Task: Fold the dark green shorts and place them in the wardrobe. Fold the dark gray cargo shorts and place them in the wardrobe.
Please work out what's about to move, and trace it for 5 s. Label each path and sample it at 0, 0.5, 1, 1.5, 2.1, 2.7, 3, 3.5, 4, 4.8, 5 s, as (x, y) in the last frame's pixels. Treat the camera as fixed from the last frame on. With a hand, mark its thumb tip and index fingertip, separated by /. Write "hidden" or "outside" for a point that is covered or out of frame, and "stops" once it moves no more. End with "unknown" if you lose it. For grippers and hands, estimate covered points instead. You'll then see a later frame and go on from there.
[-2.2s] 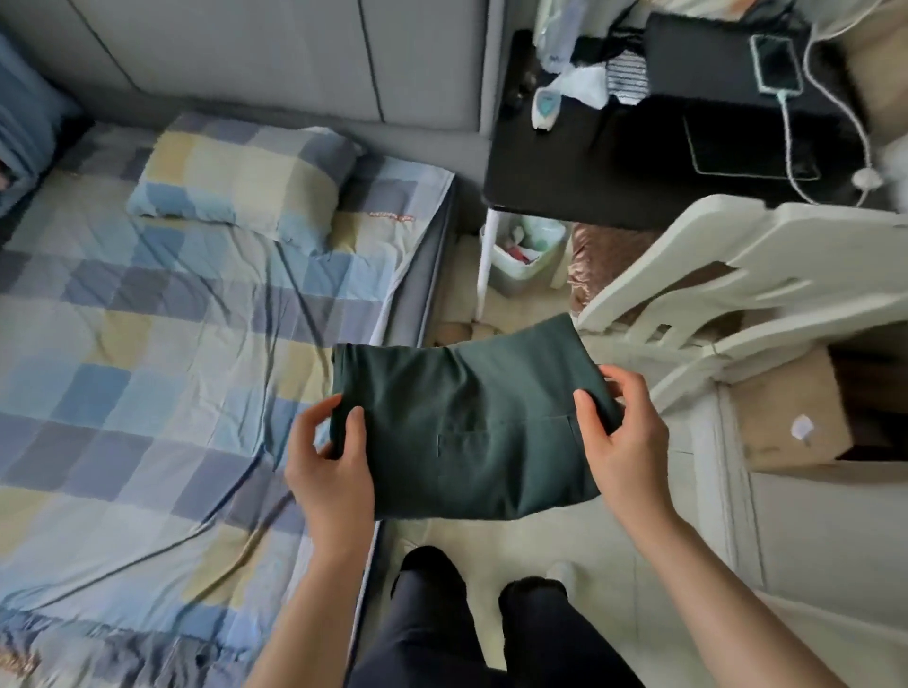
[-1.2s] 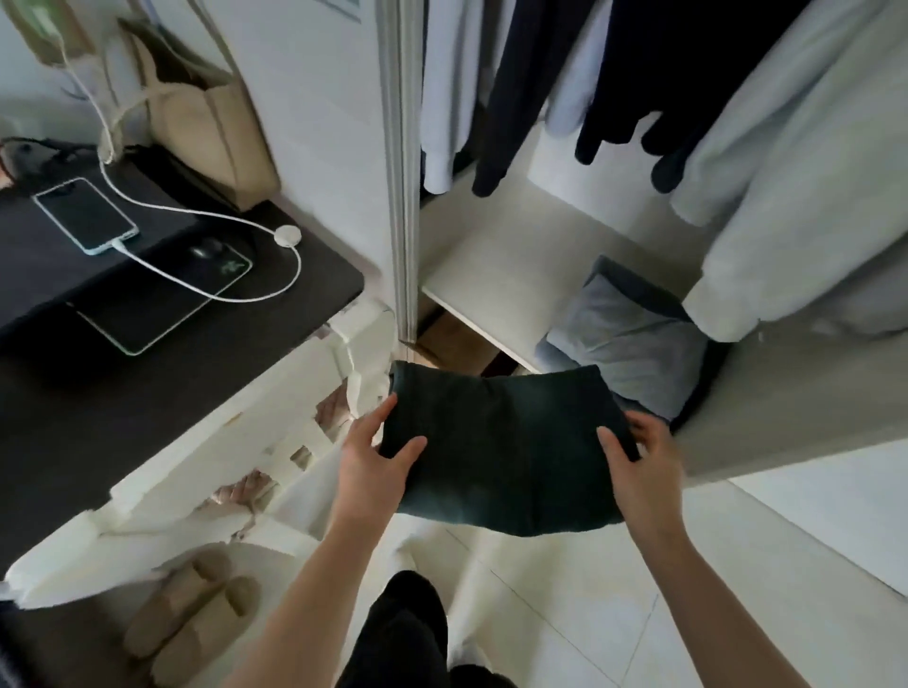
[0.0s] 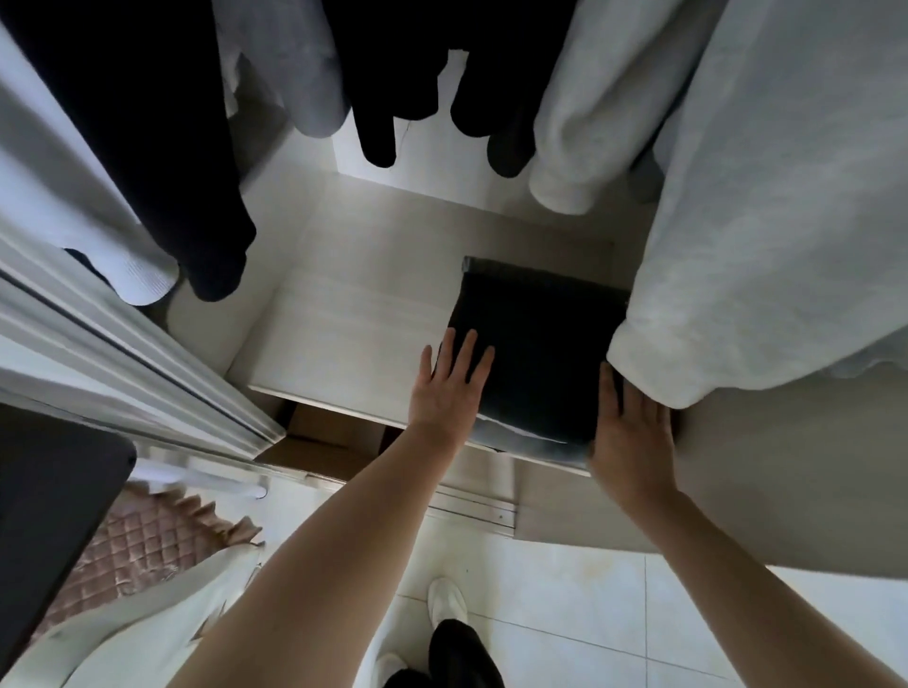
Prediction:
left hand: (468, 405)/(489, 340) (468, 406)/(489, 349) (421, 471)/(429, 427) outside unknown
right hand: (613, 440)/(618, 374) (619, 418)/(610, 379) (541, 543)/(532, 465) outside unknown

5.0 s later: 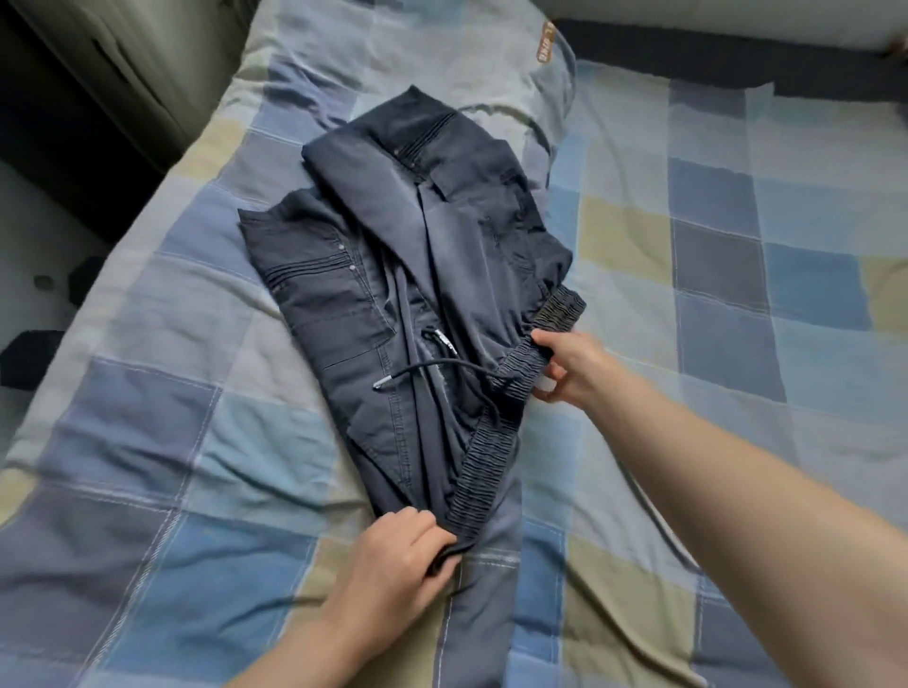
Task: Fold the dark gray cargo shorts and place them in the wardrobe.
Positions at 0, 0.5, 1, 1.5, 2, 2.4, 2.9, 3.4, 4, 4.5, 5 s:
dark gray cargo shorts: (414, 305) (466, 500) hidden hidden hidden hidden hidden hidden outside outside (780, 513)
left hand: (459, 558)/(450, 552) outside unknown
right hand: (528, 340)/(539, 336) (818, 591)/(795, 519) unknown

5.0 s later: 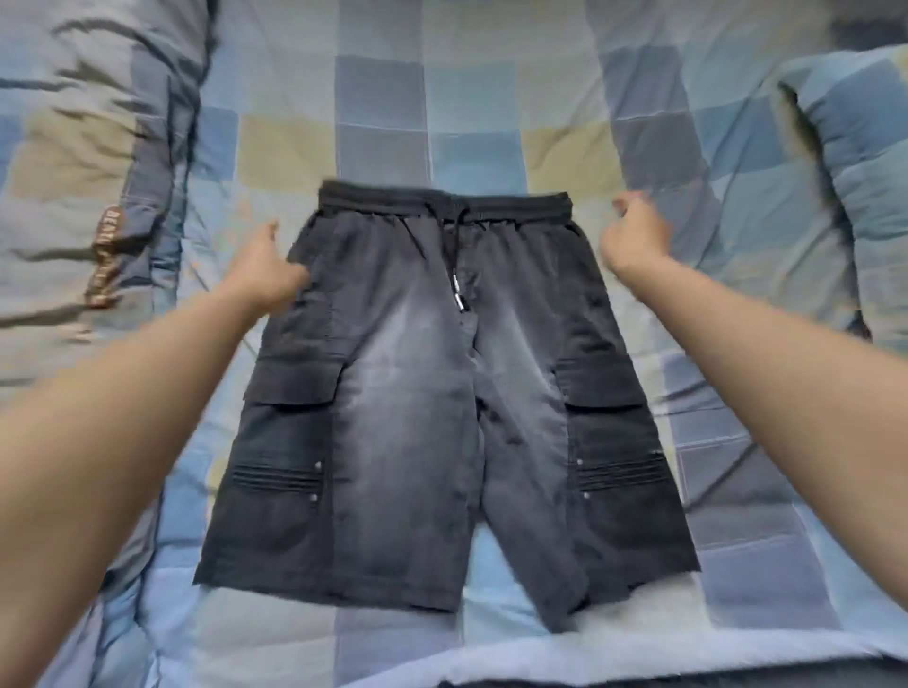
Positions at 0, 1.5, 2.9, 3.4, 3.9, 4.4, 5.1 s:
dark gray cargo shorts: (454, 390) (454, 390) (438, 393) (427, 413) (408, 411) (371, 443) (354, 423)
left hand: (305, 271)/(271, 225) (340, 579)/(352, 522) (506, 579)/(493, 551) (619, 486)/(607, 496) (549, 523)/(559, 515) (277, 558)/(269, 558) (165, 553)/(166, 534)
right hand: (616, 234)/(618, 209) (619, 536)/(614, 532) (697, 508)/(700, 524) (617, 555)/(590, 540) (553, 291)/(566, 298) (443, 230)/(450, 231) (300, 236)/(297, 219)

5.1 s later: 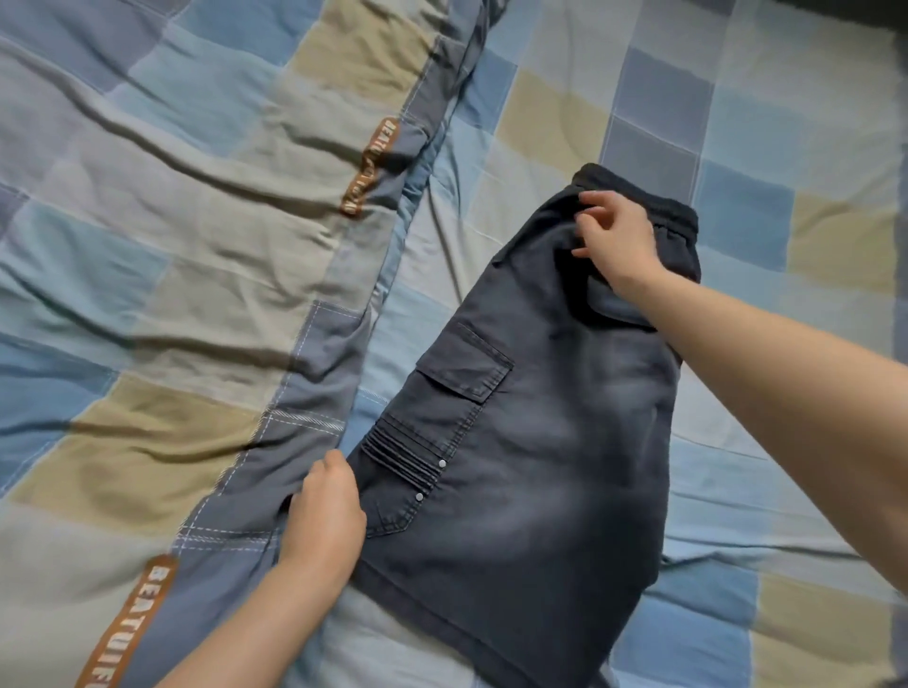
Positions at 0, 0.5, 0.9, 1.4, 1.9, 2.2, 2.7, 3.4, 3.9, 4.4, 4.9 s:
dark gray cargo shorts: (539, 433) (535, 426) (597, 442) (635, 488) (662, 506) (671, 525) (630, 510) (619, 486) (613, 486) (607, 474) (610, 457)
left hand: (332, 500)/(339, 480) (370, 464)/(360, 477) (428, 543)/(443, 557) (477, 651)/(474, 668) (509, 681)/(509, 660) (507, 680)/(510, 663) (615, 624)/(610, 566) (710, 598)/(709, 541) (724, 611)/(697, 590) (541, 620)/(565, 614) (493, 627)/(523, 599)
right hand: (588, 220)/(582, 200) (641, 431)/(641, 456) (732, 494)/(722, 497) (754, 641)/(734, 608) outside outside/(805, 673) (799, 591)/(799, 565) (788, 557)/(767, 557) (717, 569)/(711, 574) (706, 662)/(649, 629) (691, 631)/(641, 613)

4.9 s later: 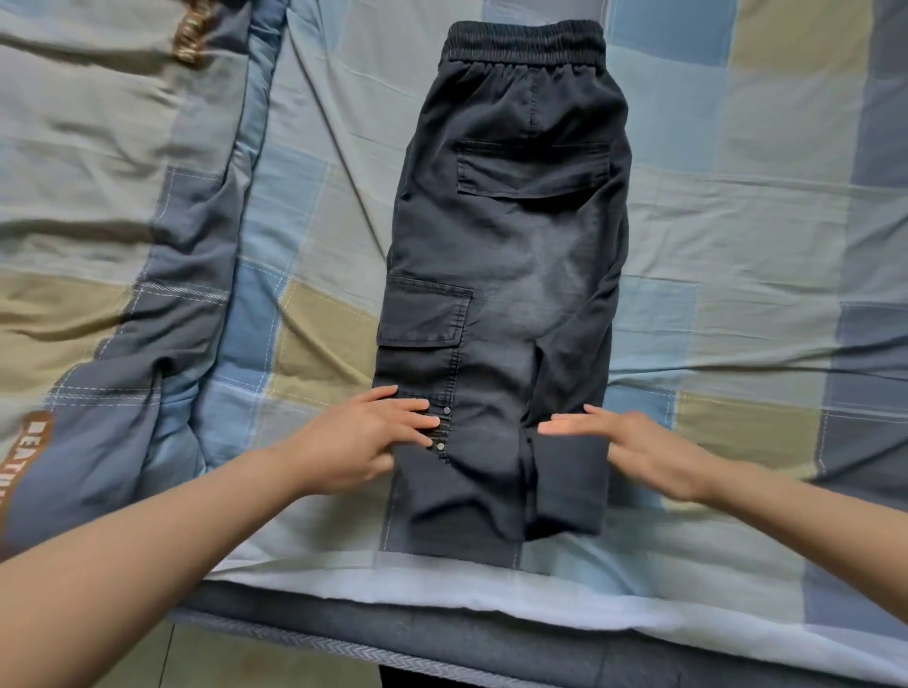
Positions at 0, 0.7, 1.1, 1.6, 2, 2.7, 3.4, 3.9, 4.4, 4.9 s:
dark gray cargo shorts: (504, 291) (514, 230) (514, 234) (518, 229) (547, 389) (526, 280) (516, 283) (647, 303) hidden hidden
left hand: (391, 459)/(431, 439) (330, 312)/(374, 271) (400, 286)/(447, 277) (401, 292)/(453, 259) (437, 461)/(454, 433) (404, 262)/(402, 292) (423, 275)/(406, 249) (453, 260)/(451, 228) unknown
right hand: (587, 445)/(542, 436) (717, 359)/(679, 301) (616, 330)/(570, 300) (623, 299)/(577, 281) (657, 460)/(617, 426) (641, 231)/(634, 254) (589, 269)/(616, 225) (809, 241)/(829, 163) unknown

